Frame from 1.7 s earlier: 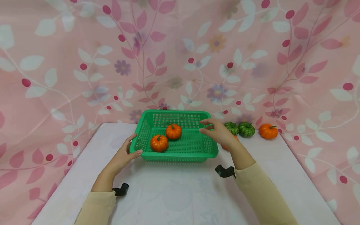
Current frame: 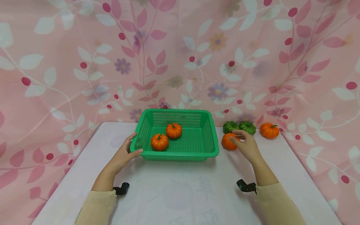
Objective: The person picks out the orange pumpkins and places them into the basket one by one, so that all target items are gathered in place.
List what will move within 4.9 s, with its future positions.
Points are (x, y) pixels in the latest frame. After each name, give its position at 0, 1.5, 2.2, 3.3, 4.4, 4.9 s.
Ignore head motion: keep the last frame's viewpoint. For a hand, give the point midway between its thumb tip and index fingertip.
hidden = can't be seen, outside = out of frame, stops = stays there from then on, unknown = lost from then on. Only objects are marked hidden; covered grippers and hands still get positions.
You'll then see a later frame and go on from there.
small orange pumpkin: (229, 142) (229, 142) (230, 141) (233, 139) (233, 132) (230, 130)
right hand: (231, 135) (234, 138) (232, 138) (235, 137) (236, 130) (233, 128)

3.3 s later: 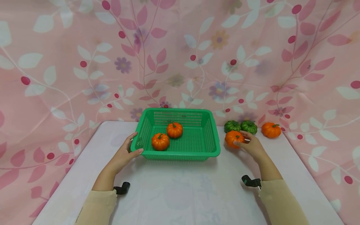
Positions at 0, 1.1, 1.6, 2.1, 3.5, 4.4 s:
small orange pumpkin: (235, 139) (235, 133) (232, 131) (226, 129) (202, 130) (191, 134)
right hand: (236, 136) (238, 130) (234, 128) (229, 126) (204, 127) (191, 131)

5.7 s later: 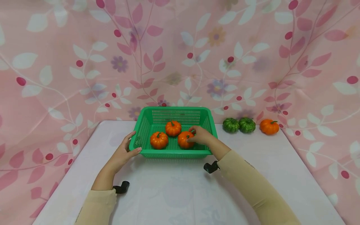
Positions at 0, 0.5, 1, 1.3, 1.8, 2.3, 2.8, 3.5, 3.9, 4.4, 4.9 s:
right hand: (186, 136) (186, 136) (187, 134) (188, 133) (193, 129) (203, 126) (217, 124) (239, 123) (251, 123) (261, 123) (268, 124)

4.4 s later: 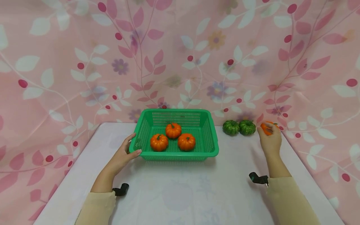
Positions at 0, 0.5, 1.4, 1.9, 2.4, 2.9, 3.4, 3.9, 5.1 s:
right hand: (261, 125) (268, 126) (275, 129) (276, 129) (275, 129) (276, 130) (276, 130) (275, 130) (269, 128)

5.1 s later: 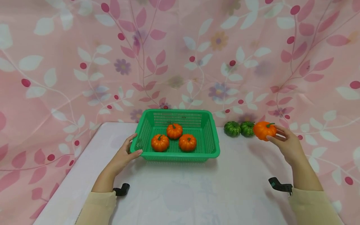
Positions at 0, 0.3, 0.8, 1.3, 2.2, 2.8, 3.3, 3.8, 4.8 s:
small orange pumpkin: (265, 131) (259, 128) (243, 126) (226, 125) (211, 121) (203, 119) (198, 120) (194, 123) (191, 129)
right hand: (270, 130) (266, 128) (248, 125) (232, 124) (214, 119) (205, 117) (199, 117) (195, 119) (191, 125)

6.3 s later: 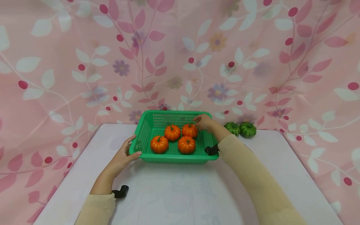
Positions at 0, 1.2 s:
right hand: (192, 123) (210, 123)

